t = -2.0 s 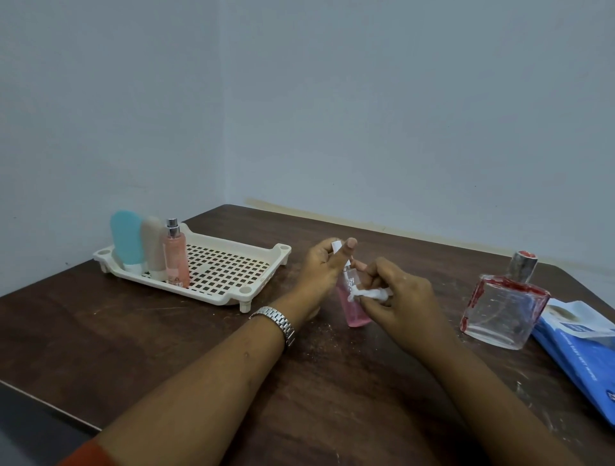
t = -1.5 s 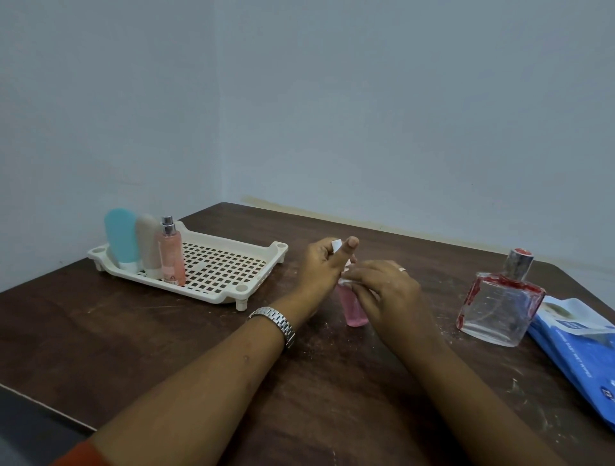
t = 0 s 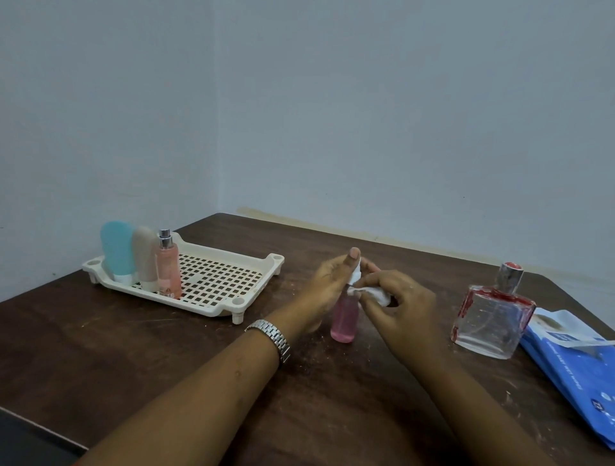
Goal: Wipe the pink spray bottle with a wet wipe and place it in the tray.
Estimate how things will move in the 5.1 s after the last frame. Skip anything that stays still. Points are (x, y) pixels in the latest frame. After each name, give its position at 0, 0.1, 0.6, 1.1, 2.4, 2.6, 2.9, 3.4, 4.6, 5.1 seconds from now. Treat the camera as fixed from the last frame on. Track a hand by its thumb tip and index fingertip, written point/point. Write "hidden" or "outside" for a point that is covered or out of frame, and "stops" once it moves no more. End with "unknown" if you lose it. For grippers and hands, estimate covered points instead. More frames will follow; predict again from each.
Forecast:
pink spray bottle with white nozzle: (347, 307) (346, 310) (349, 304) (346, 307) (356, 276) (357, 280) (347, 276) (346, 276) (345, 284) (354, 294)
white wet wipe: (373, 294) (366, 296) (376, 289) (364, 298) (391, 288) (399, 291) (392, 295) (393, 295) (384, 294) (359, 300)
left hand: (361, 249)/(380, 274) (368, 254)/(377, 279) (364, 247)/(378, 271) (355, 246)/(373, 270) (359, 250)/(341, 252) (357, 253)/(348, 260) (336, 245)/(337, 253) (333, 243)/(334, 252) (343, 251)/(339, 259) (355, 260)/(360, 269)
right hand: (356, 292)/(355, 286) (350, 292)/(348, 288) (363, 286)/(361, 284) (344, 295)/(344, 288) (376, 288)/(380, 277) (383, 288)/(390, 281) (374, 288)/(378, 286) (372, 289)/(376, 290) (375, 288)/(372, 279) (372, 299)/(358, 270)

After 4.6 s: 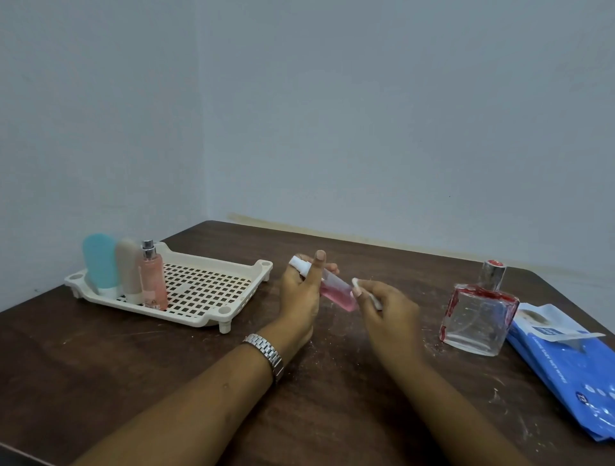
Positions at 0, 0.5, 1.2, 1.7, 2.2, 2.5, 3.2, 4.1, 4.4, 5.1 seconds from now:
pink spray bottle with white nozzle: (329, 284) (338, 294) (336, 293) (337, 308) (339, 302) (329, 295) (337, 295) (324, 288) (333, 296) (343, 307)
white wet wipe: (367, 293) (342, 300) (352, 291) (351, 303) (361, 311) (348, 318) (371, 307) (326, 317) (348, 289) (352, 289)
left hand: (324, 252)/(322, 260) (337, 260)/(344, 269) (337, 255)/(344, 265) (333, 275)/(349, 255) (340, 263)/(344, 264) (339, 256)/(328, 285) (341, 265)/(333, 283) (321, 259)/(309, 280) (325, 258)/(316, 279) (345, 257)/(334, 289)
right hand: (358, 288)/(355, 278) (355, 298)/(340, 270) (352, 294)/(340, 269) (355, 290)/(344, 282) (366, 298)/(355, 298) (333, 306)/(333, 277) (360, 297)/(366, 286) (325, 326)/(316, 321) (354, 289)/(347, 277) (335, 289)/(336, 281)

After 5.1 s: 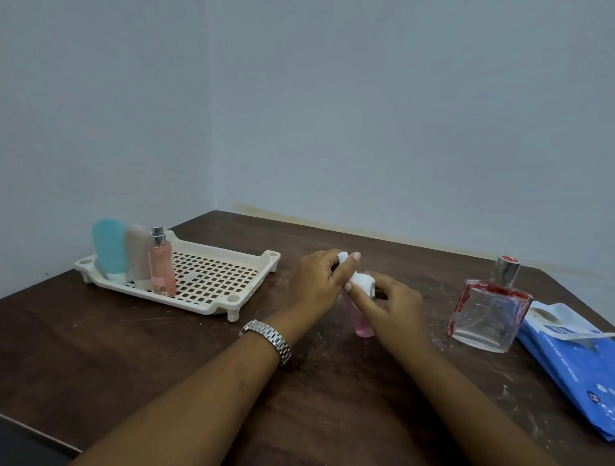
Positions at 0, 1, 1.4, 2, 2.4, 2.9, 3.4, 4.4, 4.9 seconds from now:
pink spray bottle with white nozzle: (354, 301) (341, 294) (341, 293) (358, 279) (350, 287) (345, 285) (345, 289) (340, 288) (339, 286)
white wet wipe: (363, 283) (354, 302) (351, 293) (373, 287) (355, 285) (369, 315) (357, 292) (370, 295) (364, 315)
left hand: (356, 250)/(344, 283) (333, 252)/(325, 283) (339, 248)/(332, 284) (357, 256)/(372, 264) (350, 259)/(364, 271) (342, 256)/(351, 272) (345, 258)/(347, 276) (336, 256)/(335, 279) (335, 256)/(335, 279)
right hand: (346, 283)/(347, 274) (344, 302)/(347, 298) (328, 308)/(342, 264) (352, 288)/(366, 265) (347, 293)/(348, 286) (365, 317)/(365, 313) (352, 297)/(348, 287) (363, 293)/(357, 290) (362, 318)/(355, 310)

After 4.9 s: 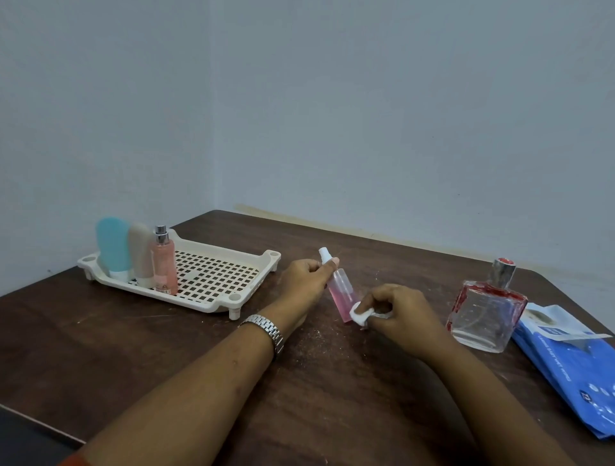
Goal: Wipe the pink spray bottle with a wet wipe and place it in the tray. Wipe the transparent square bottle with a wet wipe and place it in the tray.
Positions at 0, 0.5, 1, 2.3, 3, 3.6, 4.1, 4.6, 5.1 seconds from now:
pink spray bottle with white nozzle: (339, 286) (334, 276) (230, 243) (196, 271) (193, 264) stops
white wet wipe: (363, 314) (366, 313) (326, 305) (299, 303) (496, 313) (536, 301) (514, 301) (427, 249) (374, 238)
transparent square bottle with red trim: (486, 311) (486, 311) (486, 311) (486, 311) (486, 311) (487, 311) (433, 284) (365, 290) (367, 291)
left hand: (336, 256)/(335, 279) (334, 250)/(334, 260) (231, 216)/(224, 216) (194, 232)/(185, 198) (422, 272)/(418, 257) (520, 276)/(506, 264) (450, 243)/(444, 233) (378, 253)/(367, 245) (380, 256)/(371, 243)
right hand: (361, 318)/(355, 310) (362, 311)/(354, 307) (326, 309)/(320, 306) (295, 308)/(289, 299) (510, 323)/(501, 309) (535, 312)/(537, 297) (519, 312)/(514, 296) (426, 245)/(421, 234) (388, 236)/(369, 231)

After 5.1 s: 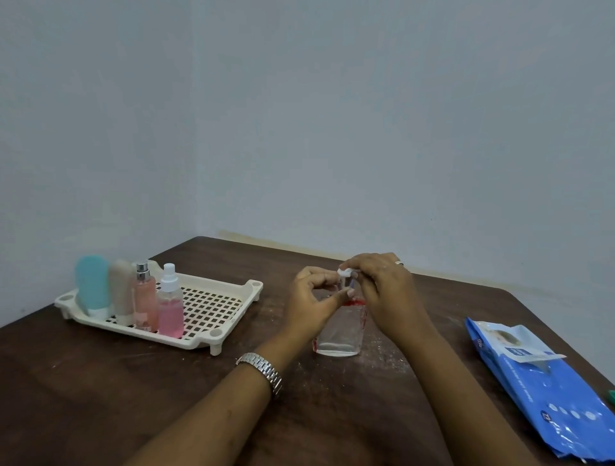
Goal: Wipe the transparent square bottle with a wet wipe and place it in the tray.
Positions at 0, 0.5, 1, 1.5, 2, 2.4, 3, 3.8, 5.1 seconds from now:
white wet wipe: (346, 274) (359, 273) (344, 277) (371, 263) (349, 283) (347, 282) (359, 299) (364, 298) (352, 286)
transparent square bottle with red trim: (342, 324) (342, 324) (344, 325) (347, 325) (340, 327) (338, 326) (336, 325) (341, 331) (321, 327)
left hand: (353, 291)/(344, 278) (351, 290)/(344, 279) (356, 290)/(345, 281) (359, 292)/(346, 285) (357, 302)/(350, 287) (357, 301)/(348, 287) (350, 302)/(348, 289) (354, 296)/(348, 266) (327, 274)/(344, 272)
right hand: (359, 272)/(341, 268) (370, 269)/(348, 269) (356, 269)/(333, 271) (369, 255)/(360, 252) (351, 292)/(345, 274) (361, 290)/(351, 271) (355, 301)/(350, 295) (352, 294)/(354, 297) (344, 281)/(344, 278)

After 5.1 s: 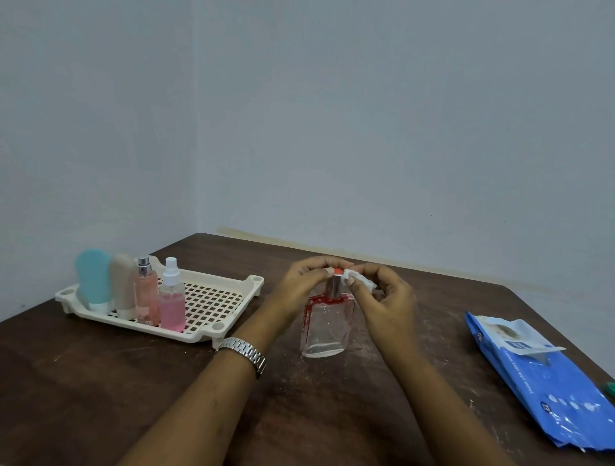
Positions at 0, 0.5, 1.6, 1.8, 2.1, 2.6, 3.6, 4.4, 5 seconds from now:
white wet wipe: (358, 280) (359, 275) (352, 287) (341, 288) (347, 282) (333, 284) (352, 285) (356, 290) (353, 279)
left hand: (333, 268)/(350, 266) (314, 256)/(355, 254) (308, 255)/(338, 260) (306, 255)/(340, 254) (305, 253)/(339, 254) (322, 248)/(331, 256) (317, 265)/(315, 266) (330, 272)/(330, 266) (329, 272)/(329, 269)
right hand: (350, 275)/(350, 271) (351, 269)/(350, 268) (347, 285)/(344, 279) (338, 291)/(333, 284) (343, 284)/(338, 275) (330, 286)/(326, 277) (349, 281)/(344, 272) (350, 282)/(346, 284) (345, 278)/(344, 271)

